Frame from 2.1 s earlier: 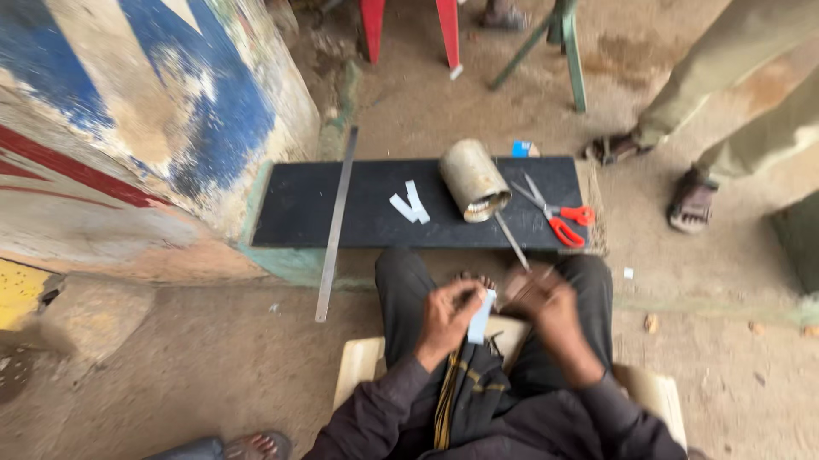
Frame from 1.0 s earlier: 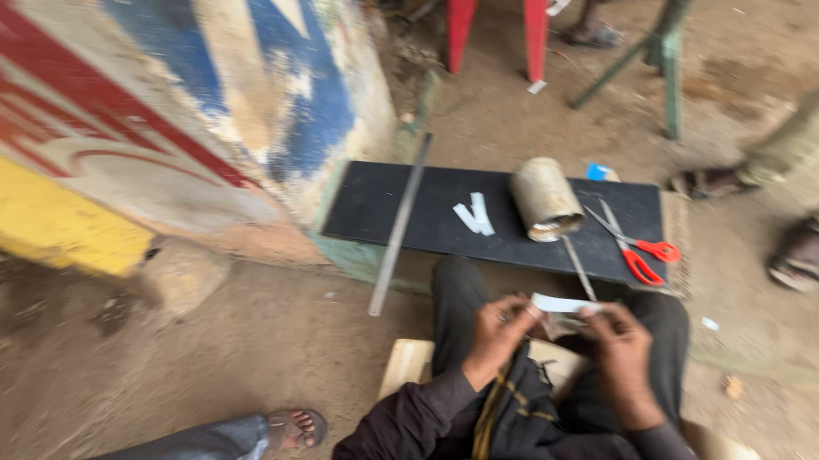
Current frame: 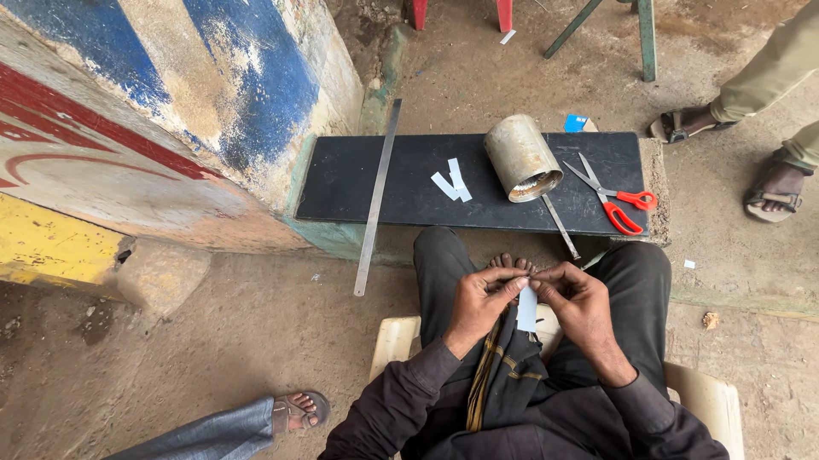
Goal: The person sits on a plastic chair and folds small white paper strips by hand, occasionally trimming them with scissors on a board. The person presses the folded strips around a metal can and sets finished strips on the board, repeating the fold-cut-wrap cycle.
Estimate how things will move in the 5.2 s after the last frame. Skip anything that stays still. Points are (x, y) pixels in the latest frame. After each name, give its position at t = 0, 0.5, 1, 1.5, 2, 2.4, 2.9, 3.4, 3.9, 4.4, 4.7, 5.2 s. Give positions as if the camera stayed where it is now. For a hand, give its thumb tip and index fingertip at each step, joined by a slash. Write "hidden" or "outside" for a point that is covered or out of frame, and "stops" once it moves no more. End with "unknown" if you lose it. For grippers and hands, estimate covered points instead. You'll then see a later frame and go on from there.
white paper strip: (527, 305) (524, 296) (530, 302) (526, 302) (522, 308) (543, 257) (563, 207) (574, 205) stops
red-handled scissors: (605, 194) (605, 194) (605, 194) (605, 194) (605, 194) (605, 194) (627, 173) (661, 213) stops
left hand: (523, 283)/(525, 274) (518, 276)/(519, 266) (525, 279)/(523, 272) (522, 279)/(523, 272) (525, 281)/(529, 277) (556, 231)/(554, 228) (589, 228)/(582, 206) (605, 246)/(590, 206) (603, 248)/(588, 211) stops
right hand: (536, 285)/(536, 277) (532, 280)/(529, 266) (536, 278)/(538, 271) (540, 284)/(537, 271) (535, 288)/(538, 279) (592, 220)/(600, 212) (608, 164)/(614, 150) (622, 201)/(624, 192) (615, 215)/(609, 207) (618, 215)/(610, 209) (616, 210)/(609, 206) (618, 213)/(612, 200)

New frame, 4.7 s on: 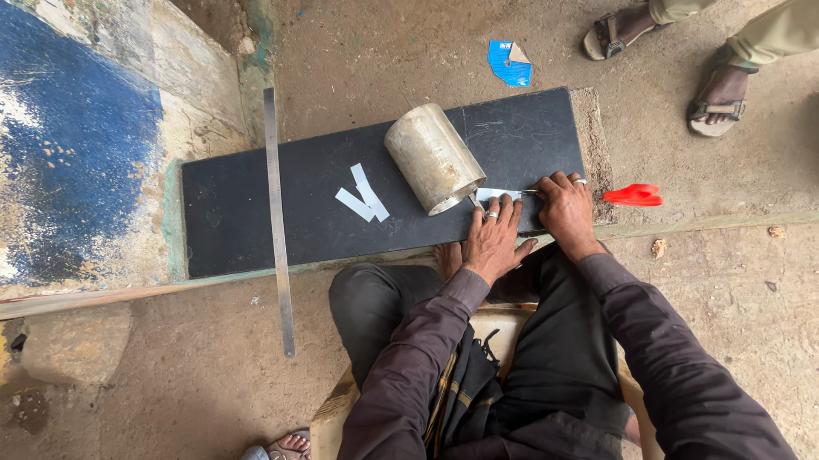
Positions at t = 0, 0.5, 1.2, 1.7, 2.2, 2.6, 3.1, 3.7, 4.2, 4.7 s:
white paper strip: (499, 195) (499, 197) (503, 192) (503, 194) (502, 194) (509, 199) (519, 207) (525, 238) (543, 227) (525, 214)
red-handled scissors: (590, 194) (594, 194) (595, 188) (591, 186) (593, 189) (639, 225) (601, 237) (602, 254) (610, 242) (602, 218)
left hand: (534, 239)/(515, 199) (535, 240)/(516, 199) (540, 234)/(517, 191) (534, 235)/(516, 194) (535, 232)/(516, 191) (521, 175)/(522, 170) (490, 208)/(490, 198) (530, 248)/(525, 228) (543, 231)/(537, 227) (525, 194)/(527, 178)
right hand: (544, 193)/(536, 188) (547, 196)/(538, 182) (550, 190)/(531, 183) (557, 199)/(534, 197) (556, 209)/(535, 204) (594, 196)/(590, 185) (552, 220)/(556, 200) (541, 241)/(546, 230) (555, 232)/(559, 221) (548, 197)/(563, 193)

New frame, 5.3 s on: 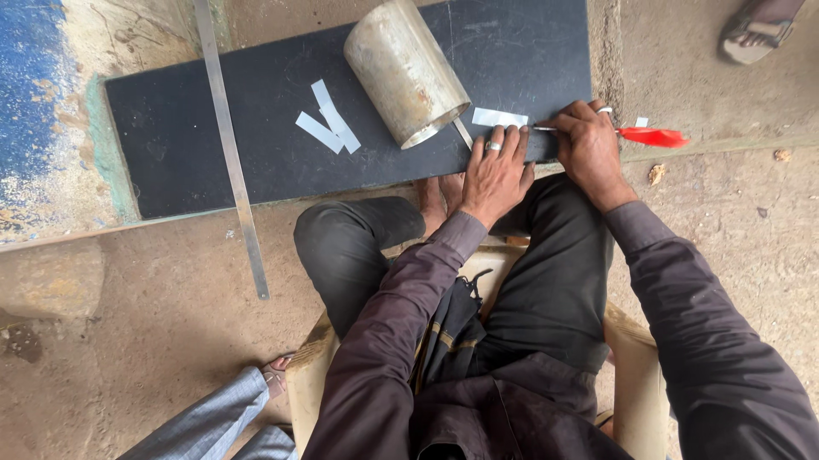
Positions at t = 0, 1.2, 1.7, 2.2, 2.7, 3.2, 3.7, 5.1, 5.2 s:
white paper strip: (500, 119) (501, 115) (502, 117) (502, 118) (508, 127) (529, 170) (476, 204) (450, 221) (458, 217)
red-handled scissors: (605, 132) (606, 124) (604, 131) (605, 133) (608, 108) (535, 70) stops
left hand: (532, 164)/(522, 125) (520, 147)/(512, 113) (514, 155)/(512, 116) (516, 157)/(513, 119) (528, 161)/(519, 125) (529, 157)/(527, 151) (473, 212)/(471, 196) (448, 221)/(448, 208) (446, 212)/(446, 200)
right hand: (560, 132)/(548, 124) (560, 118)/(550, 111) (565, 131)/(547, 121) (565, 134)/(542, 126) (558, 77)/(556, 64) (530, 49)/(534, 28) (485, 207)/(489, 200) (454, 233)/(458, 213) (447, 239)/(454, 207)

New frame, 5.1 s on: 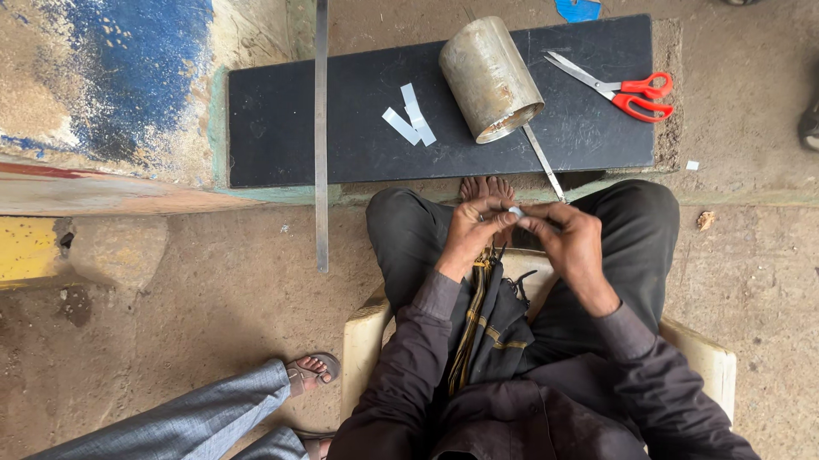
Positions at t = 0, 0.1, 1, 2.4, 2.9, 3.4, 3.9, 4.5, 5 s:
white paper strip: (514, 213) (522, 210) (469, 148) (547, 111) (559, 124) (515, 155) (514, 145) (508, 145) (504, 145)
left hand: (510, 217)/(511, 206) (508, 209)/(509, 198) (453, 36)/(460, 36) (495, 136)/(455, 36) (465, 101)/(446, 90) (466, 108)/(462, 109) (457, 136)/(447, 124) (476, 144)/(459, 116) (480, 150)/(463, 117)
right hand: (520, 220)/(525, 203) (513, 225)/(522, 197) (462, 156)/(469, 140) (561, 86)/(550, 83) (571, 106)/(560, 98) (511, 156)/(522, 147) (499, 130)/(506, 126) (499, 129)/(507, 126) (495, 129)/(512, 120)

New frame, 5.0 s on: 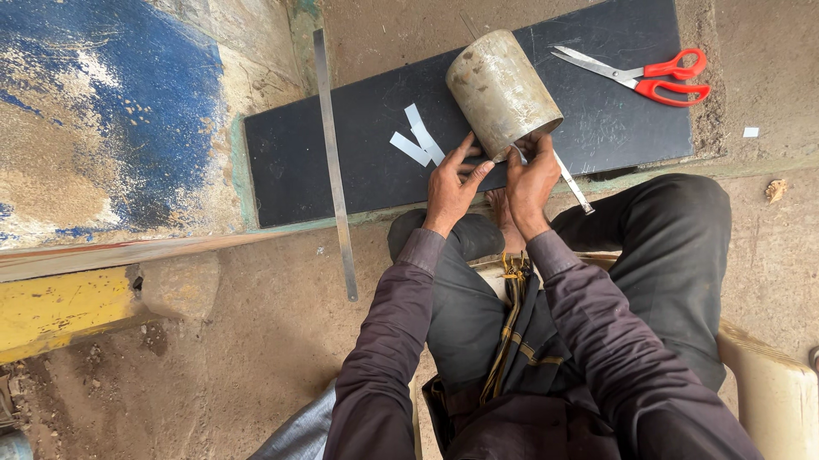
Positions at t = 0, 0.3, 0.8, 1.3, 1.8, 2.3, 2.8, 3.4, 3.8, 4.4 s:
left hand: (495, 162)/(474, 128) (495, 161)/(474, 127) (494, 162)/(474, 128) (495, 161)/(475, 128) (494, 163)/(475, 128) (492, 164)/(474, 130) (492, 165)/(472, 131) (490, 166)/(472, 133) (489, 167)/(472, 134) (466, 145)/(455, 123)
right hand: (507, 137)/(524, 126) (500, 145)/(526, 129) (508, 142)/(516, 135) (506, 143)/(516, 138) (508, 142)/(518, 140) (509, 141)/(513, 134) (509, 148)/(518, 143) (509, 141)/(520, 130) (507, 166)/(505, 148) (506, 180)/(506, 148)

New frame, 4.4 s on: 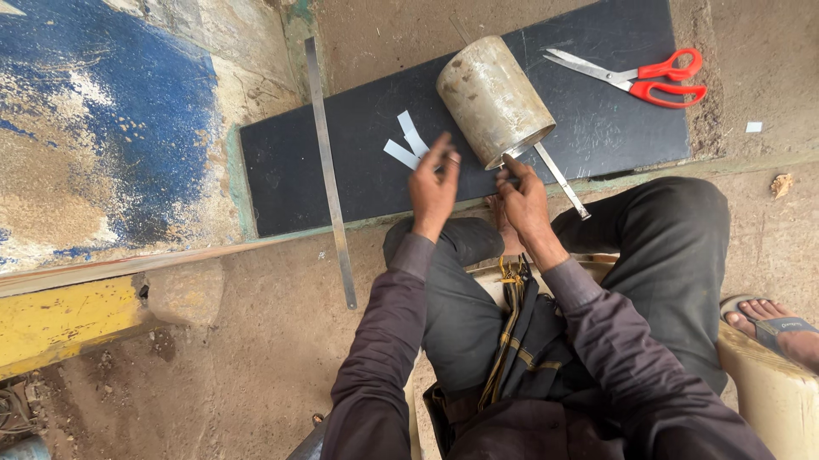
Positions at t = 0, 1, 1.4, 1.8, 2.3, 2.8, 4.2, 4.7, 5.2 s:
white paper strip: (411, 132) (411, 132) (411, 132) (408, 131) (413, 115) (533, 253) (544, 264) (549, 270) (547, 273)
left hand: (460, 150)/(449, 128) (466, 62)/(459, 73) (466, 57)/(457, 64) (408, 121)/(391, 108) (418, 105)/(409, 108) (526, 248)/(525, 246) (536, 247)/(533, 241) (543, 252)/(541, 244) (542, 253)/(542, 246)
right hand: (501, 184)/(501, 152) (499, 194)/(497, 172) (496, 195)/(498, 172) (529, 211)/(530, 184) (554, 225)/(554, 200) (543, 238)/(549, 227) (552, 255)/(555, 252) (554, 247)/(553, 239) (558, 250)/(557, 239)

